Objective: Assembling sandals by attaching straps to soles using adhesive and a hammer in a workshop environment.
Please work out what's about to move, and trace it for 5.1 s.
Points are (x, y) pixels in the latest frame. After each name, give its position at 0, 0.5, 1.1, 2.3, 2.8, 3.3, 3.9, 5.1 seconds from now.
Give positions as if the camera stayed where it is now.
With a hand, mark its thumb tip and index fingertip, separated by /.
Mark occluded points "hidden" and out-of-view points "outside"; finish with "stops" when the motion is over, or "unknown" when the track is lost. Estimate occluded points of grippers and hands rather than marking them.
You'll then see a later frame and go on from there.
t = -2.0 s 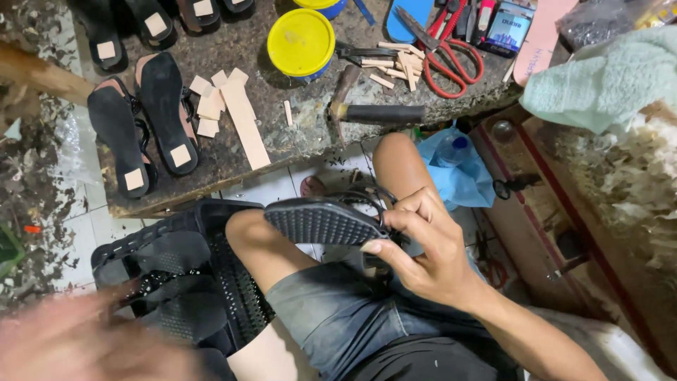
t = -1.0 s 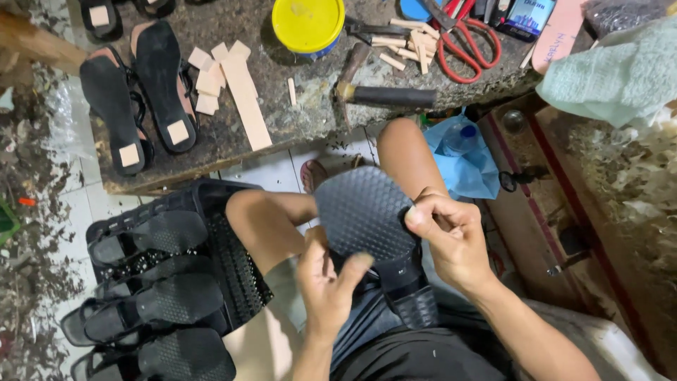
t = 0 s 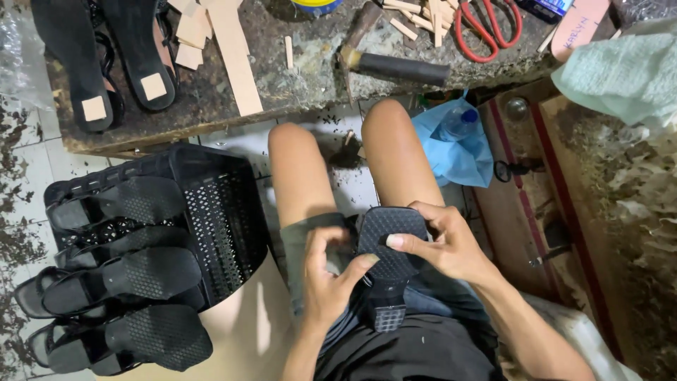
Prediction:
black heeled strappy sandal: (389, 262) (378, 264) (353, 232) (369, 223) (376, 235) (380, 239) (384, 240) (381, 273)
hammer with black handle: (381, 64) (381, 64) (371, 65) (440, 197) (440, 195) (452, 227) (463, 223) (540, 279)
left hand: (374, 254)/(353, 240) (369, 239)/(356, 251) (342, 191)/(351, 171) (370, 216)/(365, 167) (377, 228)/(367, 170) (382, 239)/(369, 179) (381, 229)/(370, 178) (398, 292)/(397, 241)
right hand: (388, 240)/(396, 239) (377, 225)/(378, 228) (362, 80)/(356, 53) (406, 206)/(406, 190) (406, 215)/(402, 195) (414, 235)/(416, 217) (420, 232)/(422, 216) (472, 303)/(469, 271)

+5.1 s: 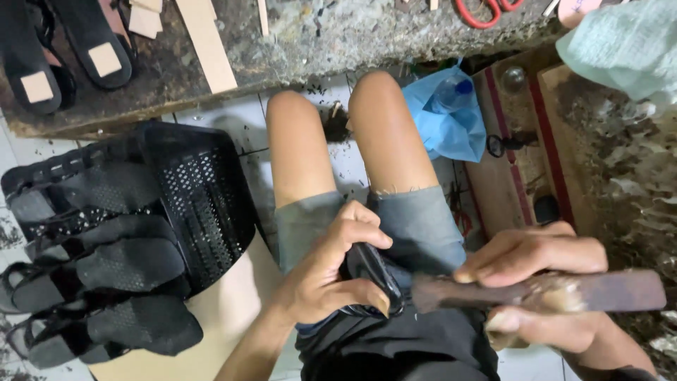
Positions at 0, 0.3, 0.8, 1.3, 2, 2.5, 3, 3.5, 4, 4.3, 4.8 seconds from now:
black heeled strappy sandal: (372, 277) (383, 290) (389, 315) (400, 304) (367, 218) (368, 226) (358, 229) stops
hammer with black handle: (545, 293) (522, 309) (515, 304) (515, 276) (443, 312) (492, 307) (458, 264) (461, 256) (447, 239) (447, 231) (429, 211)
left hand: (391, 299)/(390, 242) (402, 321)/(398, 265) (405, 329)/(409, 298) (405, 310)/(418, 282) (395, 272)/(395, 244) (391, 282)/(378, 250) (383, 278)/(382, 259) (380, 271)/(372, 231) (382, 273)/(370, 237) (375, 252)/(371, 227) (382, 261)/(376, 231)
right hand: (469, 316)/(468, 279) (466, 330)/(462, 298) (466, 326)/(451, 303) (473, 305)/(460, 275) (405, 298)/(417, 281) (453, 303)/(454, 288) (423, 269)/(421, 258) (428, 269)/(425, 250) (409, 257)/(403, 240) (419, 246)/(415, 232) (401, 231)/(397, 220)

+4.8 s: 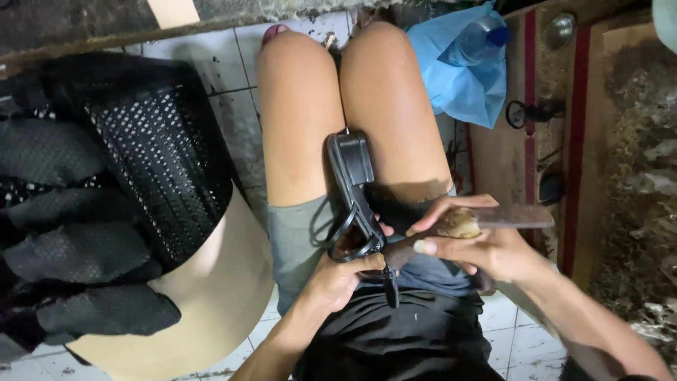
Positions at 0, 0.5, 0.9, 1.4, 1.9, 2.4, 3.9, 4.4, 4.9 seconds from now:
black heeled strappy sandal: (358, 215) (360, 215) (375, 234) (379, 236) (378, 228) (379, 234) (382, 227) (382, 229) (379, 215)
hammer with black handle: (460, 224) (482, 245) (456, 317) (491, 265) (470, 240) (469, 252) (473, 225) (469, 226) (476, 240)
left hand: (388, 261)/(380, 219) (392, 261)/(384, 226) (329, 242)/(340, 186) (387, 279)/(353, 161) (386, 277)/(356, 157) (391, 276)/(362, 161) (377, 233)/(376, 143) (381, 234)/(375, 136) (360, 162)/(366, 145)
right hand: (424, 248)/(417, 229) (435, 263)/(427, 233) (408, 313)/(421, 293) (450, 274)/(448, 257) (427, 256)/(428, 243) (425, 264)/(428, 249) (422, 241)/(422, 215) (421, 242)/(421, 218) (442, 226)/(445, 212)

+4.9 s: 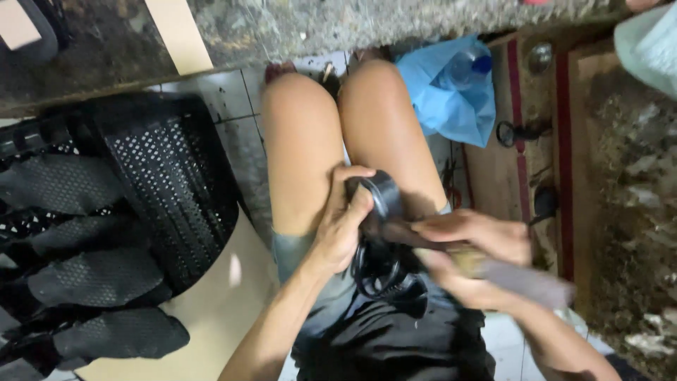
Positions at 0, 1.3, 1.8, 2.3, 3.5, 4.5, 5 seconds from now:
black heeled strappy sandal: (381, 238) (386, 344) outside (390, 380) (390, 374) (406, 318) (377, 266)
hammer with black handle: (468, 260) outside outside outside outside outside (480, 243)
left hand: (362, 190)/(366, 174) (389, 374)/(377, 286) outside outside/(403, 339) outside/(401, 317) (383, 245)/(425, 245) (358, 165)/(383, 173)
right hand: (437, 249)/(439, 236) outside outside outside outside/(542, 371) (515, 373)/(510, 351) (428, 234)/(421, 224)

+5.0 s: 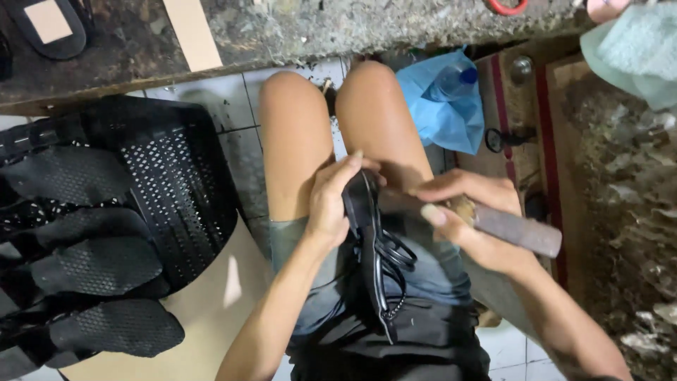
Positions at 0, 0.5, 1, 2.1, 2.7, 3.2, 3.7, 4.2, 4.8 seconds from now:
black heeled strappy sandal: (372, 249) (370, 240) (382, 248) (373, 242) (341, 304) (346, 231) (387, 241) (385, 235) (385, 236)
hammer with black handle: (465, 214) (438, 232) (466, 256) (439, 273) (466, 273) (450, 280) (496, 280) (465, 274) (460, 280)
left hand: (357, 153)/(380, 162) (334, 140)/(367, 160) (387, 257)/(368, 167) (380, 239)/(370, 164) (392, 267)/(405, 246) (362, 265)/(375, 229) (391, 262)/(396, 242) (397, 258)/(401, 241) (396, 261)/(395, 237)
right hand: (419, 206)/(413, 198) (401, 217)/(399, 214) (440, 249)/(434, 234) (416, 257)/(408, 243) (430, 267)/(410, 235) (409, 274)/(437, 247) (460, 279)/(460, 261) (427, 271)/(424, 262) (424, 278)/(421, 268)

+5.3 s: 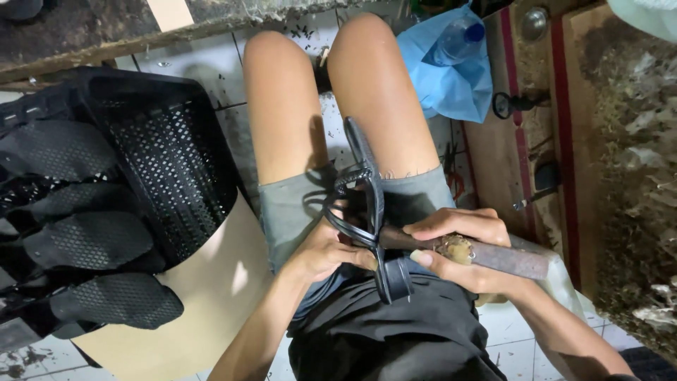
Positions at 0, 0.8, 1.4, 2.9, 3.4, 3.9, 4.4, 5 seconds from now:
black heeled strappy sandal: (370, 210) (280, 149) (323, 171) (370, 215) (364, 222) (368, 216) (377, 239) (419, 275)
hammer with black handle: (457, 250) outside outside stops
left hand: (378, 265)/(374, 211) (315, 241)/(324, 186) (332, 259)/(363, 211) (373, 219)/(349, 222) (369, 216)/(366, 212) (378, 238)/(364, 235) (388, 249)/(380, 239) (411, 271)/(391, 212)
right hand: (416, 249)/(411, 236) outside (350, 176)/(325, 146) (389, 229)/(404, 240) (378, 235)/(402, 242) (382, 241)/(392, 242) (413, 237)/(424, 191) (436, 254)/(438, 244)

